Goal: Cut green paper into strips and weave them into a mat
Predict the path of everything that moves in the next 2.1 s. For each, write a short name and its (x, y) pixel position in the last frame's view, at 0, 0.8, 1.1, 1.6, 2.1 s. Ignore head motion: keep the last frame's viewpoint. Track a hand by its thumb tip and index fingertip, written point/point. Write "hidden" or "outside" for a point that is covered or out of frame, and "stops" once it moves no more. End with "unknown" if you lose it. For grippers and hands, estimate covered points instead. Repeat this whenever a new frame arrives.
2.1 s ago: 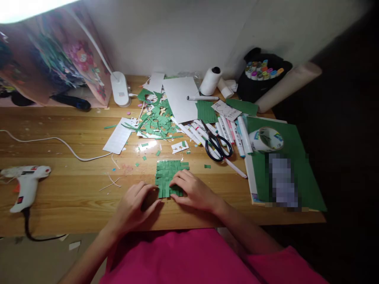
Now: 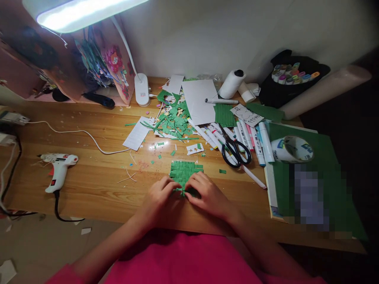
right hand: (188, 193)/(187, 191) (210, 190)/(204, 186) (331, 245)/(320, 224) (331, 240)/(318, 224) (328, 241)/(313, 223)

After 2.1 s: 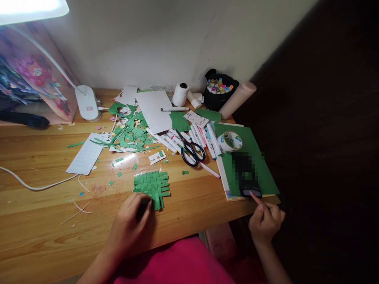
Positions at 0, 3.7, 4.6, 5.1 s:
left hand: (151, 206)/(151, 204) (152, 203)/(153, 183) (148, 202)/(151, 194) (146, 202)/(150, 194)

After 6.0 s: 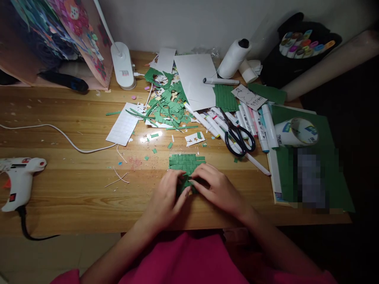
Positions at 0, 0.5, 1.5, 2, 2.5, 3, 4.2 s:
left hand: (188, 187)/(188, 176) (188, 185)/(191, 182) (193, 185)/(192, 185) (194, 187)/(194, 185) (194, 186)/(194, 185) (194, 187)/(194, 183) (196, 218)/(199, 197)
right hand: (193, 180)/(192, 182) (199, 179)/(197, 182) (203, 192)/(196, 179) (201, 182)/(199, 171) (201, 177)/(199, 177) (202, 195)/(197, 187) (193, 185)/(193, 186)

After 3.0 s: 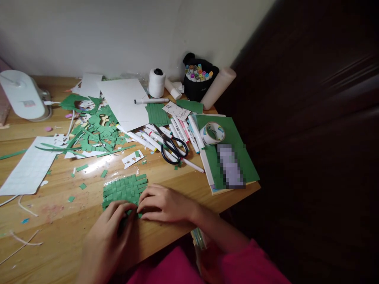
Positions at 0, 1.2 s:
left hand: (134, 215)/(136, 210) (143, 248)/(143, 224)
right hand: (141, 221)/(138, 213) (133, 213)/(134, 214)

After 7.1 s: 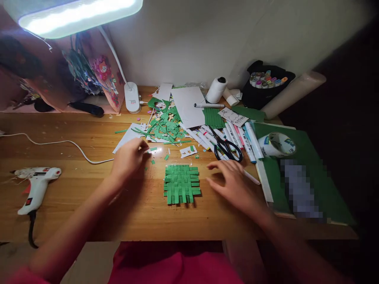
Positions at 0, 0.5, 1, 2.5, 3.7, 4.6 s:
left hand: (150, 151)/(150, 151) (177, 198)/(174, 184) (172, 199)/(171, 183) (171, 177)/(168, 180) (165, 166)/(161, 170) (173, 196)/(171, 182)
right hand: (211, 178)/(211, 176) (189, 195)/(189, 192) (183, 195)/(183, 194) (339, 209)/(323, 193) (359, 185)/(336, 165) (175, 197)/(176, 191)

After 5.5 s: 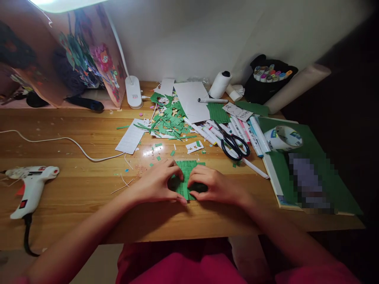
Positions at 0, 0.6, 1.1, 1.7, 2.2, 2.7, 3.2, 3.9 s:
small white card with green scrap: (194, 146) (194, 146) (194, 146) (194, 146) (194, 146) (194, 146) (192, 146) (185, 143)
left hand: (188, 201)/(182, 181) (193, 199)/(181, 180) (193, 200)/(182, 180) (176, 164)/(172, 166) (202, 226)/(214, 189) (200, 229)/(212, 191) (198, 232)/(210, 191) (198, 234)/(210, 191)
right hand: (193, 193)/(191, 190) (199, 192)/(198, 190) (200, 191)/(200, 187) (198, 201)/(191, 200) (201, 160)/(196, 157) (199, 157)/(198, 161) (195, 158)/(199, 163) (179, 144)/(179, 149)

